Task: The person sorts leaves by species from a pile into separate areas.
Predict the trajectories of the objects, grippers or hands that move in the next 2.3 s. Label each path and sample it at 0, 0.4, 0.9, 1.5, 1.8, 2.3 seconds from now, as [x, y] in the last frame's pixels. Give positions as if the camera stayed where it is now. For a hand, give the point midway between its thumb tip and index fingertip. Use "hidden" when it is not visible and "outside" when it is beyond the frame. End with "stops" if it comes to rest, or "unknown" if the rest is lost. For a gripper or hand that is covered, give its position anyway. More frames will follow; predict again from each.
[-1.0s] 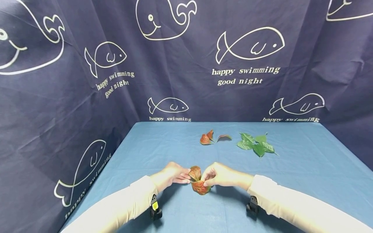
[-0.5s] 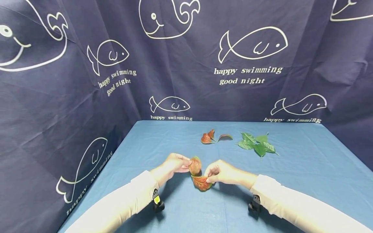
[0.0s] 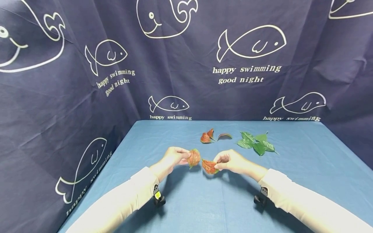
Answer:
orange-green leaf: [194, 158] [195, 152] [202, 149] [209, 147] [212, 147] hidden
red-orange leaf: [210, 167] [216, 159] [222, 150] [224, 147] [225, 146] hidden
left hand: [194, 155] [196, 149] [203, 145] [212, 143] [215, 144] unknown
right hand: [218, 168] [224, 160] [230, 151] [232, 147] [232, 145] unknown

